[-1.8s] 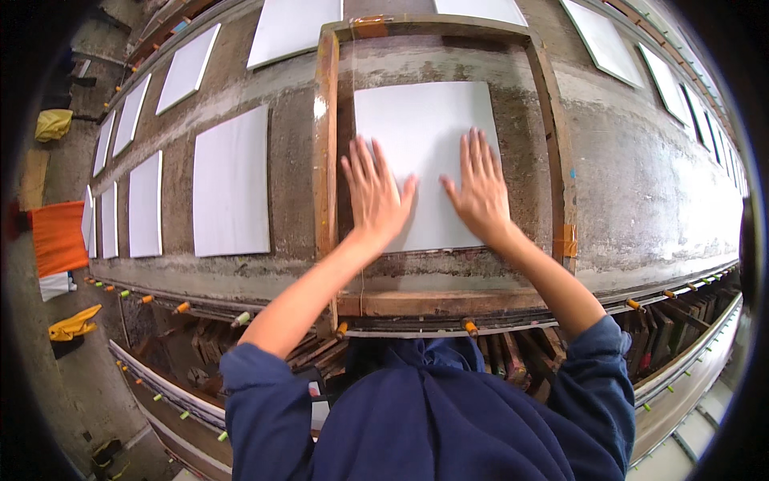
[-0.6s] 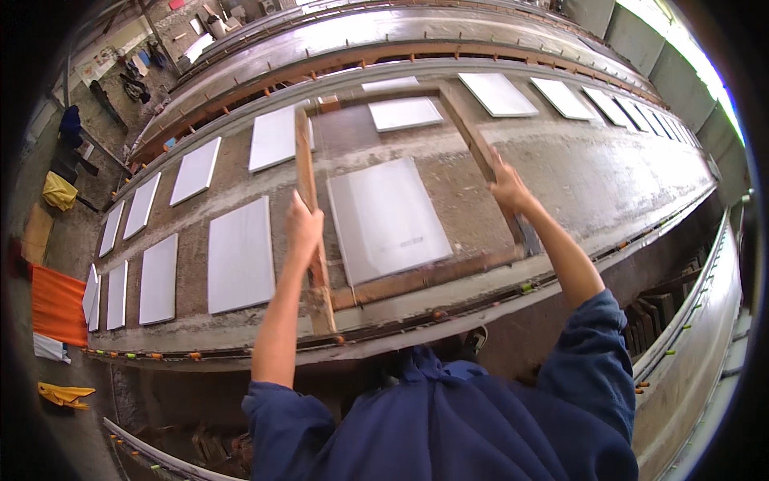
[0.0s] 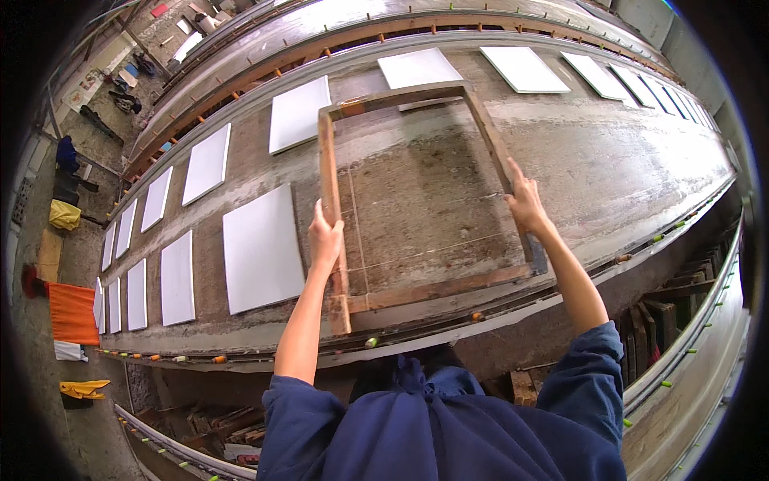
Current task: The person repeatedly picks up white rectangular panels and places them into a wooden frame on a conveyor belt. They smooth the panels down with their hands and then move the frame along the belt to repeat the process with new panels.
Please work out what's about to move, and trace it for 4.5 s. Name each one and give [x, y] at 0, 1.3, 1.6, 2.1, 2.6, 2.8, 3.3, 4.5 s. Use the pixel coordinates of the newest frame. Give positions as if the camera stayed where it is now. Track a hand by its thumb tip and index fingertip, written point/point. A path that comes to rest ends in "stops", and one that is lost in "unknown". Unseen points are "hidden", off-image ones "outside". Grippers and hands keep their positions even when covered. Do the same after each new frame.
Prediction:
wooden frame: [423, 192] [438, 206] [421, 190] stops
left hand: [337, 220]/[316, 197] [358, 236]/[332, 210] [356, 259]/[340, 233] [243, 313]/[237, 300] [214, 335]/[209, 325] [201, 341]/[196, 331] [159, 350]/[155, 343] [124, 342]/[118, 336]
right hand: [507, 197]/[511, 158] [532, 214]/[535, 177] [427, 244]/[427, 200] [347, 277]/[349, 253] [231, 337]/[221, 324] [214, 335]/[205, 323] [166, 349]/[157, 338] [129, 351]/[124, 341]

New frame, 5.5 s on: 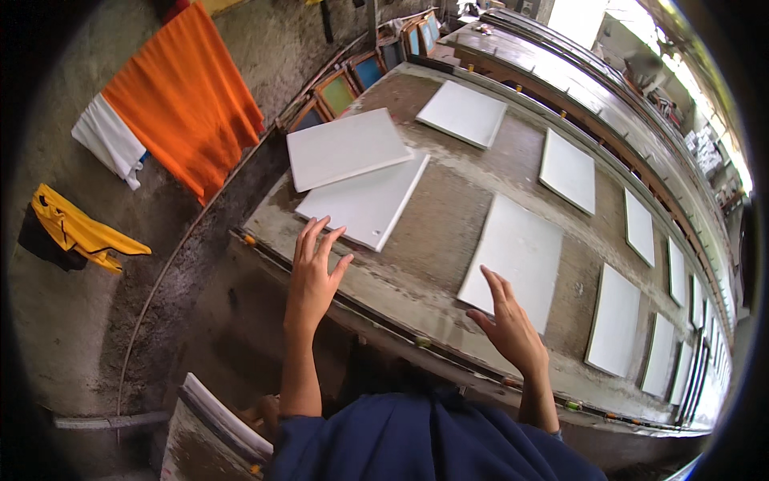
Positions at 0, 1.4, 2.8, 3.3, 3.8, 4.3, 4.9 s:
white rectangular panel: [347, 148] [517, 250] [670, 415] [682, 426] [680, 448] [695, 430] [698, 391]
left hand: [348, 256]/[342, 229] [445, 260]/[426, 215] [652, 416]/[668, 390] [661, 432]/[673, 414] [668, 442]/[677, 434] [683, 429]/[688, 419] [689, 413]/[693, 403]
right hand: [471, 314]/[488, 268] [566, 303]/[583, 261] [658, 437]/[662, 429] [670, 445]/[673, 439] [666, 463]/[667, 460] [684, 443]/[687, 440] [700, 401]/[701, 395]

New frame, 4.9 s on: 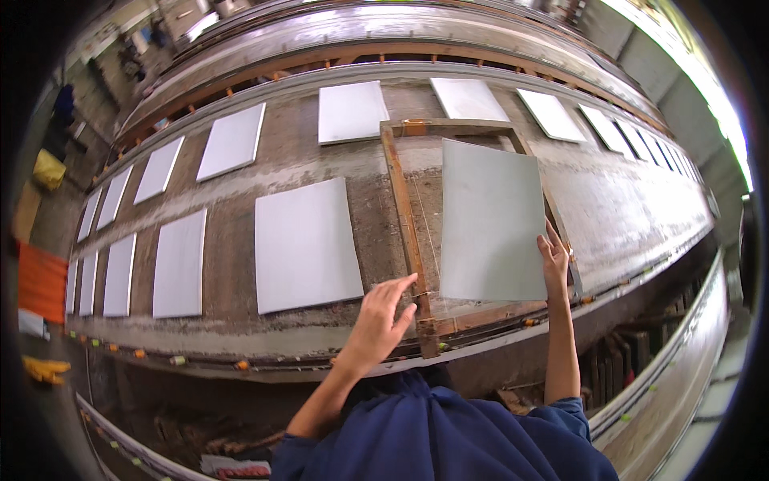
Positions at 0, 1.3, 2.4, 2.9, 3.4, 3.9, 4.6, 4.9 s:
white rectangular panel: [493, 224] [466, 223] stops
left hand: [412, 306]/[412, 276] [424, 248]/[416, 247] [421, 252]/[419, 251] [455, 264]/[421, 233] [455, 186]/[432, 161] [465, 234]/[439, 203] [436, 262]/[420, 215] [402, 251]/[398, 213]
right hand: [539, 237]/[544, 219] [496, 224]/[500, 206] [491, 230]/[499, 210] [483, 233]/[490, 208] [465, 197]/[465, 172] [474, 228]/[481, 202] [516, 230]/[524, 200] [545, 231]/[550, 194]

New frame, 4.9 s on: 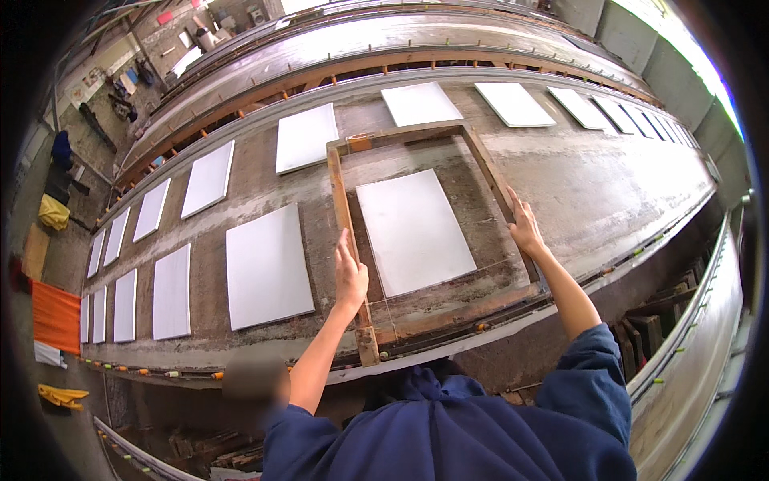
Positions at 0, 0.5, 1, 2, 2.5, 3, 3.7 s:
wooden frame: [429, 228] [488, 178] [526, 193] [548, 206] [550, 211] [547, 204] [550, 186]
left hand: [357, 263]/[345, 229] [421, 203]/[416, 168] [472, 220]/[469, 196] [500, 231]/[498, 204] [516, 226]/[507, 202] [530, 230]/[518, 218] [640, 253]/[641, 240]
right hand: [512, 226]/[511, 186] [562, 188]/[562, 156] [581, 201]/[576, 171] [600, 214]/[599, 186] [600, 216]/[604, 194] [601, 217]/[604, 199] [654, 238]/[653, 230]

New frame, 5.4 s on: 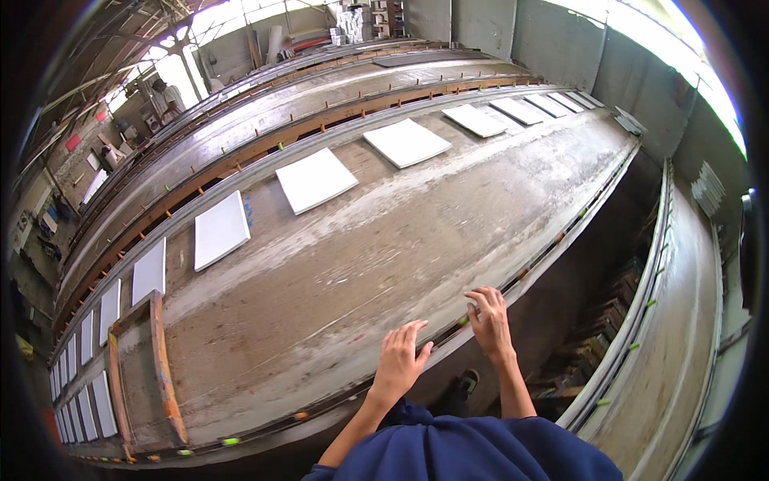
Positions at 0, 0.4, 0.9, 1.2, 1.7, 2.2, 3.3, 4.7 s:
left hand: [429, 345]/[423, 322] [470, 303]/[457, 292] [534, 252]/[528, 237] [542, 239]/[538, 231] [572, 211]/[563, 210] [587, 183]/[578, 185] [615, 166]/[608, 171] [625, 151]/[621, 150]
right hand: [470, 308]/[469, 295] [526, 271]/[523, 259] [546, 241]/[546, 227] [553, 247]/[546, 232] [581, 209]/[571, 205] [592, 178]/[585, 171] [613, 166]/[607, 162] [626, 146]/[622, 141]

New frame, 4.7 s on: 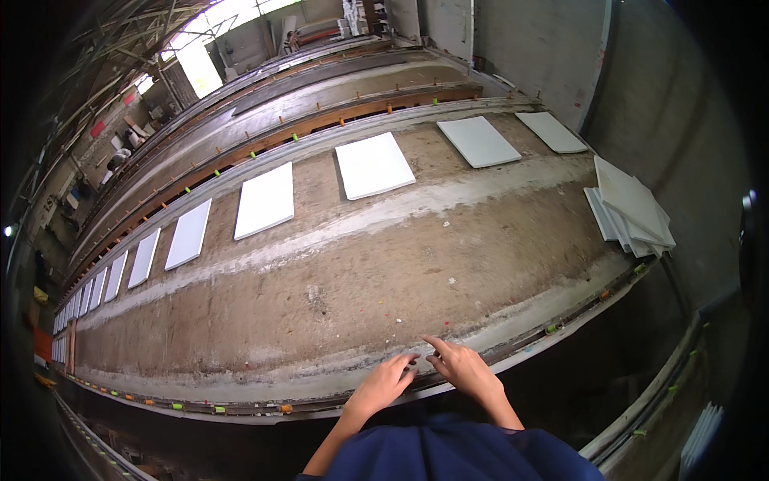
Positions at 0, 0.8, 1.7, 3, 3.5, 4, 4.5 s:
stack of white panels: [631, 204] [631, 204] [623, 211] [428, 208] [375, 253] [368, 269] [250, 305]
left hand: [416, 373]/[416, 357] [567, 278]/[558, 260] [615, 215]/[598, 221] [392, 248]/[393, 249] [342, 295]/[342, 294] [324, 305]/[332, 304] [222, 335]/[237, 332]
right hand: [432, 361]/[432, 338] [608, 254]/[608, 240] [656, 231]/[663, 224] [512, 221]/[518, 191] [464, 265]/[471, 230] [454, 286]/[466, 248] [314, 327]/[330, 283]

